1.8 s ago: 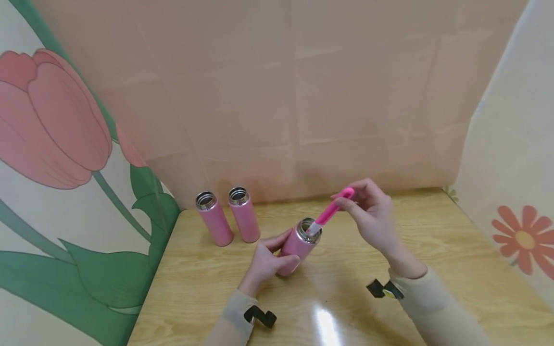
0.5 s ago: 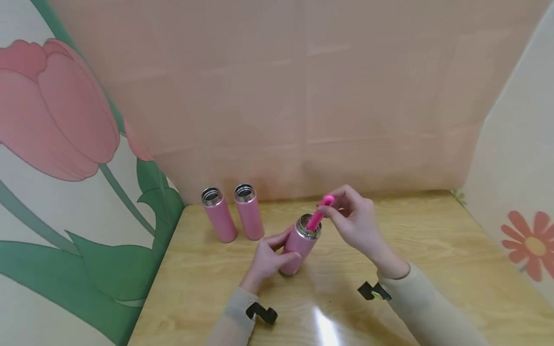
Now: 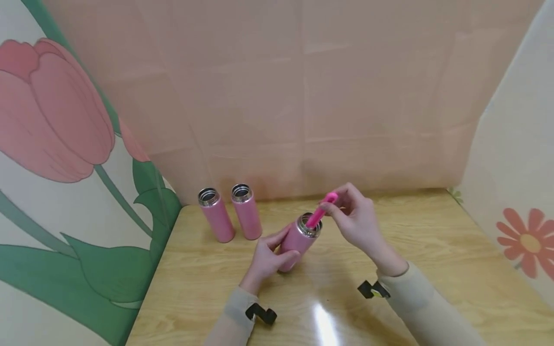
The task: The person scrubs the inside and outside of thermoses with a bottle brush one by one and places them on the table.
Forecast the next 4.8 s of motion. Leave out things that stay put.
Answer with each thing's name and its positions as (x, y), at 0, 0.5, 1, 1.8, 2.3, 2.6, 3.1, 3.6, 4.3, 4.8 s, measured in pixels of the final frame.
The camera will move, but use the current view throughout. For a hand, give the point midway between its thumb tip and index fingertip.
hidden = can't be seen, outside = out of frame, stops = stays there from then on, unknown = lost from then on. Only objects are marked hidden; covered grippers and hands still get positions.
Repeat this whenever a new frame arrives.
bottle brush with pink handle and yellow sponge: (312, 224) (308, 222) (312, 214) (320, 203) (316, 203) (314, 206) (298, 224) (297, 225) (299, 225) (306, 216)
right hand: (335, 203) (328, 200) (347, 179) (356, 165) (350, 169) (347, 172) (315, 203) (315, 203) (316, 202) (337, 184)

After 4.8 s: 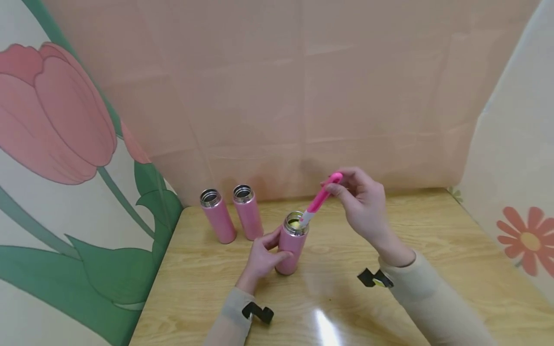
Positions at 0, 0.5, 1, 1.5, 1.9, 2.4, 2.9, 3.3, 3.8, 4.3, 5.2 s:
pink thermos: (292, 244) (296, 245) (298, 245) (298, 245) (289, 241) (290, 241) (287, 236) (290, 230) stops
bottle brush with pink handle and yellow sponge: (308, 215) (320, 209) (329, 202) (334, 196) (367, 161) (365, 179) (360, 195) (348, 199) (344, 200) (342, 204) (336, 224)
left hand: (299, 237) (304, 238) (307, 238) (307, 237) (297, 235) (296, 232) (291, 225) (293, 218) (292, 218) (293, 217) (290, 214)
right hand: (338, 184) (358, 172) (370, 160) (381, 149) (436, 125) (435, 160) (425, 188) (407, 195) (401, 197) (395, 198) (384, 204)

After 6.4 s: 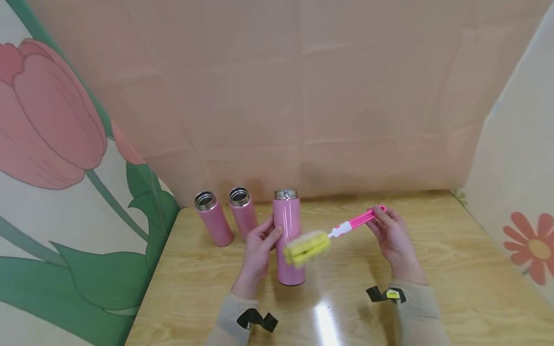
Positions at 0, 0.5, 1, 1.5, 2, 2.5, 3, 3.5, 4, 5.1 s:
bottle brush with pink handle and yellow sponge: (338, 232) (347, 205) (343, 205) (338, 206) (334, 217) (327, 247) (332, 229) (339, 212) (340, 211) (340, 207)
right hand: (385, 208) (400, 204) (399, 203) (396, 204) (387, 205) (369, 214) (381, 207) (395, 204) (398, 205) (400, 205)

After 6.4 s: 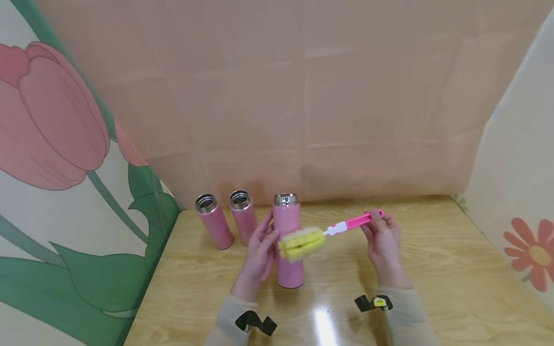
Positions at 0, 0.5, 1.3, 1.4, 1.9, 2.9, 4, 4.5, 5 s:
bottle brush with pink handle and yellow sponge: (334, 230) (340, 226) (340, 222) (340, 219) (345, 214) (334, 239) (341, 220) (343, 216) (346, 213)
left hand: (286, 220) (298, 232) (301, 231) (302, 231) (302, 230) (287, 221) (295, 226) stops
right hand: (384, 211) (391, 211) (394, 210) (395, 210) (402, 210) (380, 212) (395, 211) (400, 212) (404, 212)

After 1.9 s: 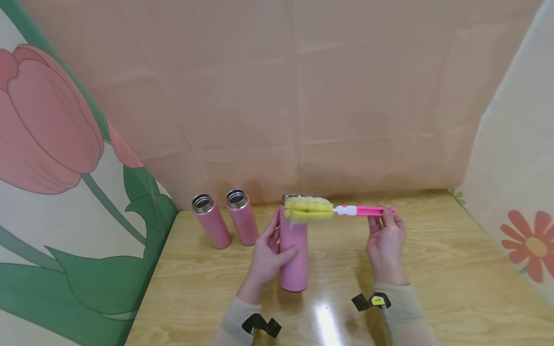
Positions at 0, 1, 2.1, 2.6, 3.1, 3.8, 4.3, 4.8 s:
pink thermos: (293, 244) (284, 239) (289, 247) (292, 246) (294, 247) (285, 238) (286, 243) (277, 238)
bottle brush with pink handle and yellow sponge: (342, 210) (331, 236) (339, 216) (340, 213) (343, 210) (334, 230) (329, 239) (326, 246)
left hand: (299, 227) (284, 219) (292, 224) (293, 223) (295, 224) (281, 217) (286, 218) (275, 216)
right hand: (399, 206) (377, 208) (392, 207) (396, 207) (401, 208) (382, 207) (376, 207) (370, 209)

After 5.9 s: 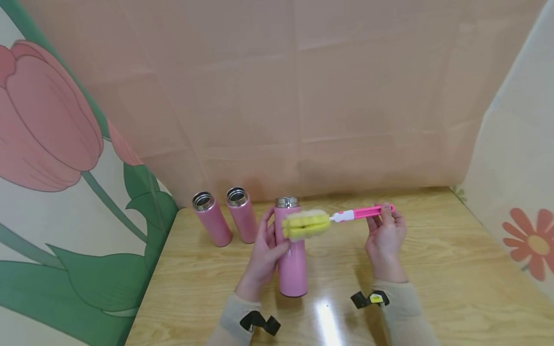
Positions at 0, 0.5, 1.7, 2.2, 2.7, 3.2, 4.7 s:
pink thermos: (291, 248) (288, 245) (288, 244) (280, 237) (278, 236) (285, 244) (296, 250)
bottle brush with pink handle and yellow sponge: (340, 216) (342, 218) (340, 216) (332, 246) (332, 251) (333, 227) (349, 216)
left hand: (292, 223) (294, 222) (287, 217) (277, 212) (272, 210) (281, 214) (301, 228)
right hand: (397, 204) (400, 204) (400, 203) (372, 207) (368, 209) (381, 205) (404, 205)

